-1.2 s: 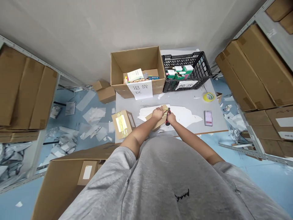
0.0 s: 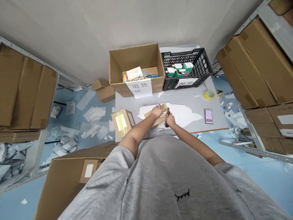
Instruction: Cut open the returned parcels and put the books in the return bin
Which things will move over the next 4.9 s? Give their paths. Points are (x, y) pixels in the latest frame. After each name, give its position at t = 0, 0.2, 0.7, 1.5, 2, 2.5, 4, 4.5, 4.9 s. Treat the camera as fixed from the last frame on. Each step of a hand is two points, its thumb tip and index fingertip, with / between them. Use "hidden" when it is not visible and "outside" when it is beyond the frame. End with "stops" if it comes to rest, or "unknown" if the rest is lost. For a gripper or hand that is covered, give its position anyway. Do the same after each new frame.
red and black utility knife: (167, 117) (167, 117) (167, 116) (168, 116) (168, 116) hidden (171, 112) (172, 111) (176, 119)
left hand: (164, 110)/(163, 105) (164, 110)/(163, 106) (165, 111)/(163, 106) (165, 110)/(163, 106) (163, 111)/(164, 106) (163, 110)/(165, 107) (161, 122)/(164, 109) (168, 121)/(164, 112) (168, 121)/(164, 113)

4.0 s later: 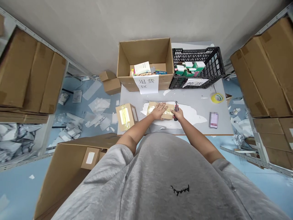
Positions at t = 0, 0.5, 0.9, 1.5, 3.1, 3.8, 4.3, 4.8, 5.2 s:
red and black utility knife: (176, 111) (176, 110) (180, 119) (180, 121) (174, 112) (175, 107) stops
left hand: (164, 120)/(168, 108) (171, 120)/(169, 111) stops
right hand: (169, 110)/(174, 110) (171, 109)/(174, 108) (177, 116)/(176, 111) (175, 118)/(174, 114) (167, 114)/(173, 110) (168, 111)/(174, 104) (167, 110)/(173, 106) stops

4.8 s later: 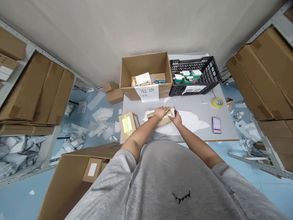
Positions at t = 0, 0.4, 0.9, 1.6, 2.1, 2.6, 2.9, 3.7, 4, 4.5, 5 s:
small taped cardboard parcel: (160, 117) (160, 117) (160, 117) (159, 115) (158, 114) (159, 113) (159, 112) (158, 112) (159, 114) stops
red and black utility knife: (175, 113) (176, 114) (177, 114) (177, 118) (177, 122) (177, 122) (181, 117) (180, 120) stops
left hand: (167, 111)/(165, 109) (156, 104)/(158, 102) (156, 114)/(155, 109) (169, 125)/(166, 115) (170, 122)/(167, 114) (168, 122)/(169, 114) (165, 121)/(166, 112) (154, 122)/(155, 122) (155, 124)/(155, 123) (155, 119)/(149, 113) (144, 119)/(142, 112)
right hand: (168, 116)/(175, 112) (169, 118)/(175, 114) (169, 117)/(175, 114) (176, 117)/(176, 113) (175, 119)/(174, 115) (174, 119)/(174, 116) (180, 119)/(181, 115) (168, 113)/(165, 111) (163, 120)/(166, 111) (165, 117)/(168, 109) (174, 117)/(172, 108)

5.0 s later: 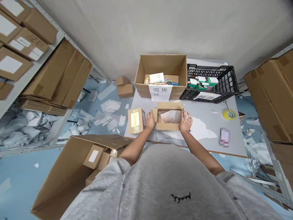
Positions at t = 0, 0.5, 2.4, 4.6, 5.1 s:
left hand: (153, 117)/(152, 110) (162, 120)/(158, 112) unknown
right hand: (183, 120)/(183, 111) (171, 126)/(180, 113) (171, 129)/(175, 123) (170, 114)/(169, 108) (175, 109)/(174, 112)

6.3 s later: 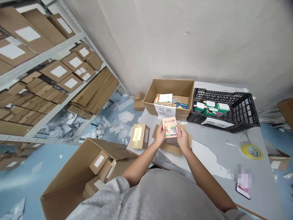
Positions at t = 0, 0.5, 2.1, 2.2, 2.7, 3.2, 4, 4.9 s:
small taped cardboard parcel: (172, 139) (172, 139) (187, 147) (209, 152) outside hidden hidden hidden
red and black utility knife: (191, 152) (191, 152) (191, 152) (191, 152) (191, 152) (191, 152) (191, 152) (179, 142)
small parcel with yellow tape and white label: (140, 136) (140, 136) (140, 136) (140, 136) (140, 136) (140, 135) (169, 135) (169, 136)
small pink books: (170, 127) (164, 100) stops
left hand: (168, 126)/(167, 124) (160, 99)/(159, 95) unknown
right hand: (179, 129)/(175, 127) (169, 99)/(167, 98) (206, 158)/(208, 154) (230, 168)/(234, 165) (242, 161)/(244, 152) (162, 139)/(159, 135) (175, 138)/(176, 137) unknown

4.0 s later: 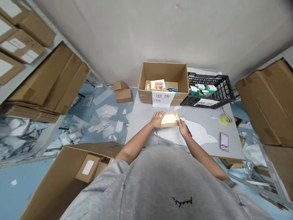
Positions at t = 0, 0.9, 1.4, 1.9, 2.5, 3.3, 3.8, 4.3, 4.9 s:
red and black utility knife: (188, 130) (181, 124) (177, 120) (165, 118) (166, 119) (166, 118) (169, 120) (183, 121) (191, 122)
left hand: (162, 128)/(166, 113) (165, 121)/(157, 120) unknown

